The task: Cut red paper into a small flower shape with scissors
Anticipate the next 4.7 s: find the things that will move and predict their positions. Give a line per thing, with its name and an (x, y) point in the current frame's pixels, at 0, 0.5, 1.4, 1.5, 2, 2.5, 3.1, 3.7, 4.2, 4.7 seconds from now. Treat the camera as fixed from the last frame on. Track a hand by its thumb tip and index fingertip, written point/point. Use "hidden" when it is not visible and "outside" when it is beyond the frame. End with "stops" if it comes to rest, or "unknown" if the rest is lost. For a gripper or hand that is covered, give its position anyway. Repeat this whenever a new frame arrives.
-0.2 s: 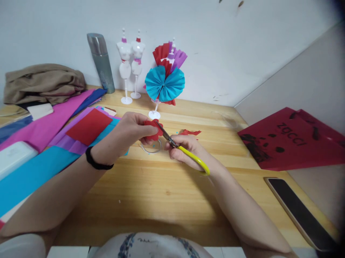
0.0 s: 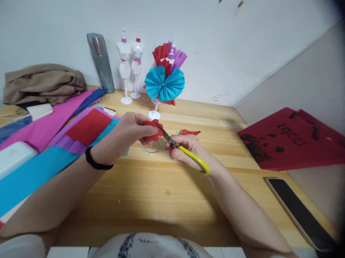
small red paper flower cutout: (153, 130) (153, 129) (154, 128) (155, 128) (155, 128) (156, 128) (159, 131) (163, 133) stops
left hand: (157, 132)/(157, 136) (159, 130)/(157, 135) (161, 131)/(157, 135) (162, 132)/(158, 134) (164, 133)/(159, 134) (164, 130)/(158, 133) (164, 134)/(158, 137) (169, 138)/(156, 142) stops
right hand: (162, 156)/(169, 154) (163, 155)/(171, 154) (165, 152)/(171, 154) (166, 152)/(171, 154) (168, 151)/(174, 155) (169, 150)/(174, 155) (172, 149)/(174, 154) stops

